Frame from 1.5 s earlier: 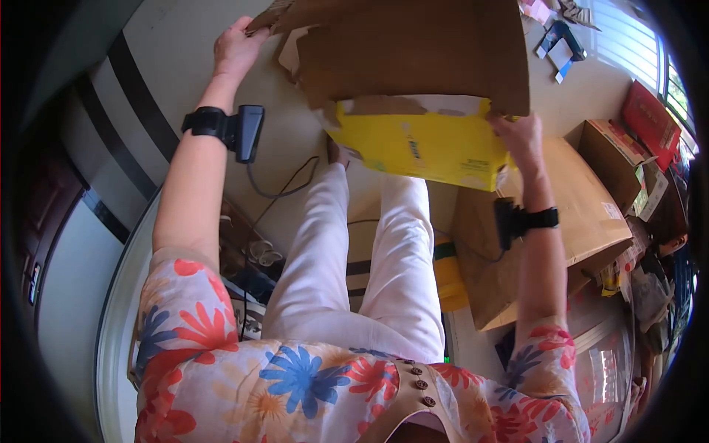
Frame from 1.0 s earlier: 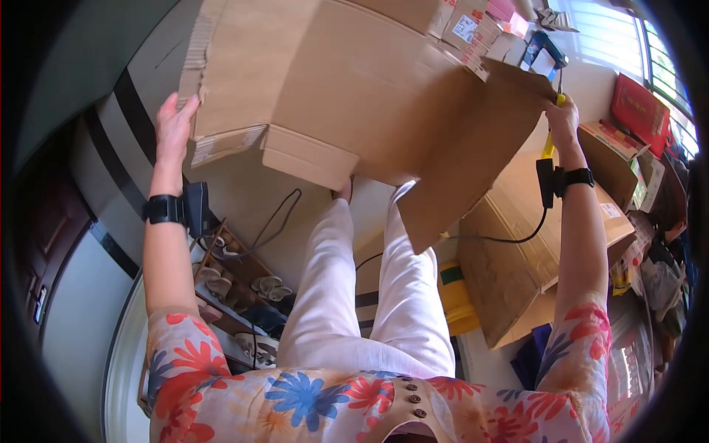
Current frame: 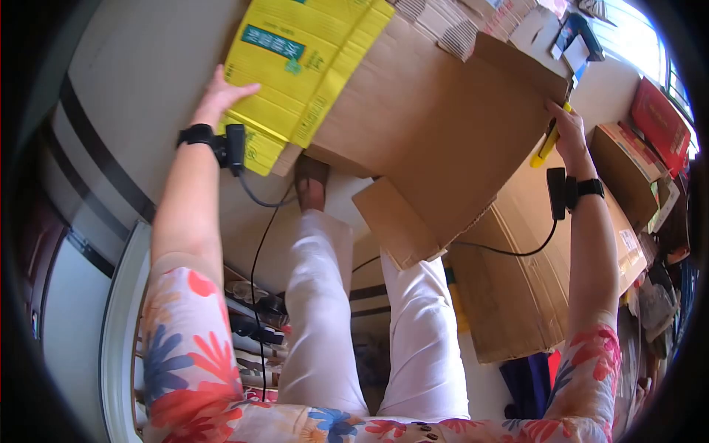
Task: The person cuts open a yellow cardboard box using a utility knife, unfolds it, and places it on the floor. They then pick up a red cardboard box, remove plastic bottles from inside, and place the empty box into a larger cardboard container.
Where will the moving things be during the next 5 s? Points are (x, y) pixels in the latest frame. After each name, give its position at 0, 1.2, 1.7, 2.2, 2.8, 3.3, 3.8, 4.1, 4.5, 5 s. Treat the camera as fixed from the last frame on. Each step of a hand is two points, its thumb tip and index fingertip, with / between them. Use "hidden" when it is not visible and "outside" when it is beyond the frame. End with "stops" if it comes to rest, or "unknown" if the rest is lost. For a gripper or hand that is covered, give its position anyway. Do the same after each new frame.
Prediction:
yellow cardboard box: (399, 111) hidden (457, 32) (415, 48) (433, 26) (432, 25) (415, 25) (413, 29) (416, 21) (417, 24)
yellow utility knife: (557, 124) (551, 244) (514, 203) (483, 184) (474, 156) (493, 74) (489, 28) (527, 33) (539, 31) (541, 56)
left hand: (255, 85)/(223, 67) (551, 11)/(573, 15) (376, 113)/(395, 104) (301, 135)/(273, 107) (283, 84)/(269, 64) (281, 92)/(268, 71) (275, 90)/(267, 80) (280, 96)/(277, 89) (281, 100)/(283, 87) (282, 96)/(283, 83)
right hand: (549, 101)/(551, 106) (557, 223)/(557, 224) (512, 184)/(511, 183) (479, 168)/(479, 167) (472, 135)/(471, 127) (486, 76)/(488, 54) (481, 35)/(490, 17) (516, 28)/(516, 34) (528, 12)/(527, 15) (538, 30)/(536, 45)

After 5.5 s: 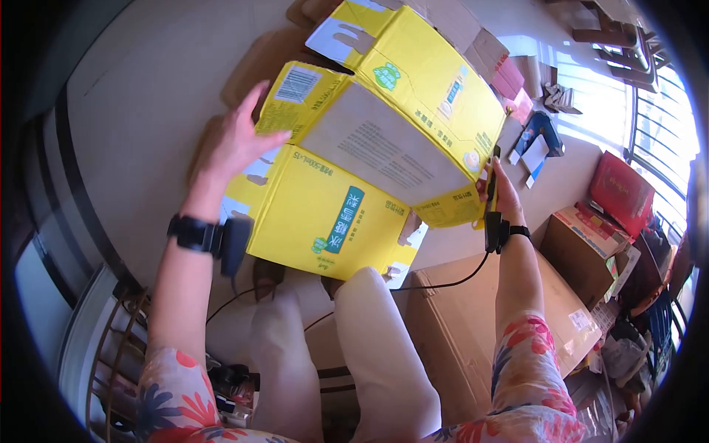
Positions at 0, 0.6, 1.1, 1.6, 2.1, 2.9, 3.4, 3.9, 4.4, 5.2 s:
yellow cardboard box: (377, 153) (388, 152) (390, 116) hidden hidden (410, 156) (325, 202) (330, 222) (327, 246) (332, 290)
yellow utility knife: (491, 186) (503, 205) (486, 150) hidden hidden (470, 194) (423, 238) (396, 247) (418, 339) (395, 364)
left hand: (283, 129)/(269, 85) (302, 89)/(306, 82) (329, 40)/(324, 33) unknown
right hand: (496, 158)/(479, 165) (510, 184)/(513, 172) (495, 126)/(495, 124) unknown

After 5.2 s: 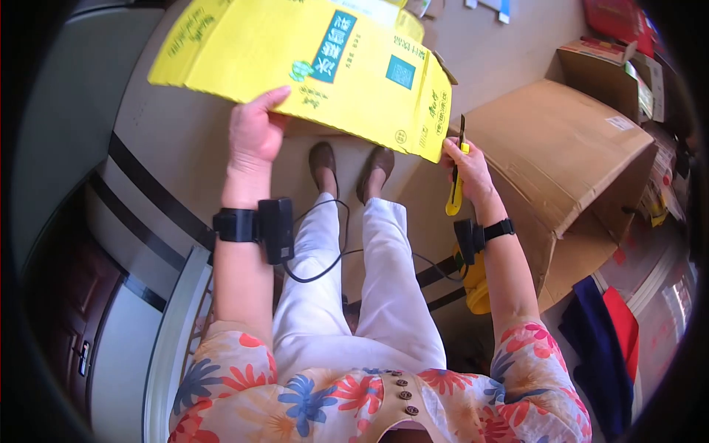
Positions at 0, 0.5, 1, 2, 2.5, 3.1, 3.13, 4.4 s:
yellow cardboard box: (321, 61) (334, 42) hidden (319, 34) (325, 81) (332, 73) (332, 72) (330, 64)
yellow utility knife: (458, 168) (486, 202) (514, 241) (420, 140) (382, 99) (375, 83) (377, 82) (369, 65)

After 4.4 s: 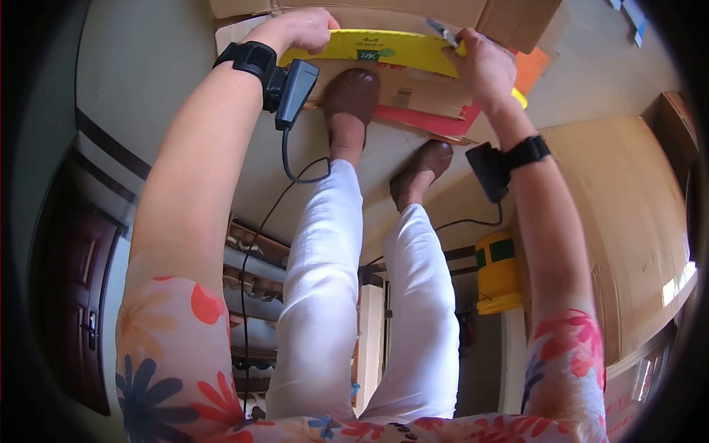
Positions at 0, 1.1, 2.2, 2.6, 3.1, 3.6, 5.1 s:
yellow cardboard box: (388, 24) (384, 15) outside outside hidden hidden (369, 36)
yellow utility knife: (460, 47) (456, 26) (521, 88) (547, 268) (565, 341) (568, 393) (494, 130)
left hand: (305, 52)/(328, 41) (228, 53)/(225, 23) (315, 23)/outside unknown
right hand: (448, 51)/(460, 42) (443, 30)/(455, 23) (510, 87)/(517, 71) (540, 268)/(551, 252) (556, 348)/(570, 325) (551, 406)/(560, 387) (467, 120)/(481, 115)

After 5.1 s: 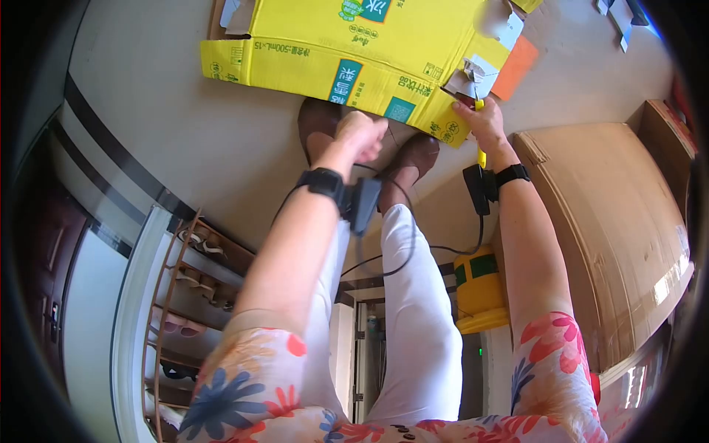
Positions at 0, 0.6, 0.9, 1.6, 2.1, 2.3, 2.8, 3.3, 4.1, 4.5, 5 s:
yellow cardboard box: (366, 44) (374, 34) (373, 17) hidden hidden hidden hidden hidden hidden hidden hidden
yellow utility knife: (480, 116) (483, 108) (513, 170) (523, 320) (596, 312) (643, 304) hidden hidden hidden hidden hidden
left hand: (394, 114)/(383, 122) (299, 53)/(273, 43) (306, 55)/(269, 42) (214, 123)/(206, 96) (90, 149)/(96, 126) unknown
right hand: (454, 104)/(467, 104) (463, 107)/(482, 103) (501, 168)/(511, 157) (514, 321)/(525, 308) (590, 317)/(593, 302) (641, 307)/(638, 293) unknown

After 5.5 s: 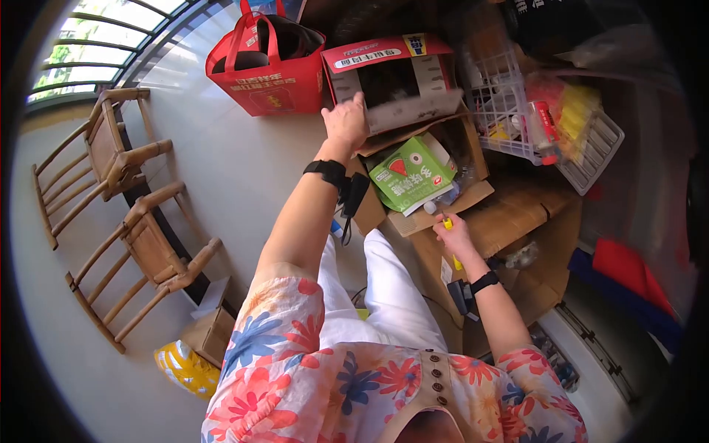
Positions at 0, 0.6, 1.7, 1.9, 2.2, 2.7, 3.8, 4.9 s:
yellow utility knife: (450, 230) (451, 209) (455, 198) (470, 203) (519, 223) (502, 222) (379, 225) (342, 270)
red cardboard box: (391, 84) (364, 116) (261, 191) (251, 189) (241, 189) (278, 198) (289, 199) (223, 242)
green candy box: (411, 175) (411, 175) (410, 177) (423, 180) (485, 173) (470, 177) (440, 151) (440, 151)
left hand: (364, 124)/(360, 94) (336, 194)/(346, 179) (252, 263)/(255, 248) (231, 257)/(230, 240) (227, 257)/(226, 240) (286, 269)/(290, 251) (241, 205)/(232, 188) (186, 289)/(181, 275)
right hand: (435, 225)/(436, 219) (439, 190)/(450, 178) (435, 179)/(448, 170) (456, 179)/(463, 171) (527, 192)/(527, 187) (511, 194)/(517, 188) (361, 210)/(370, 203) (326, 242)/(312, 223)

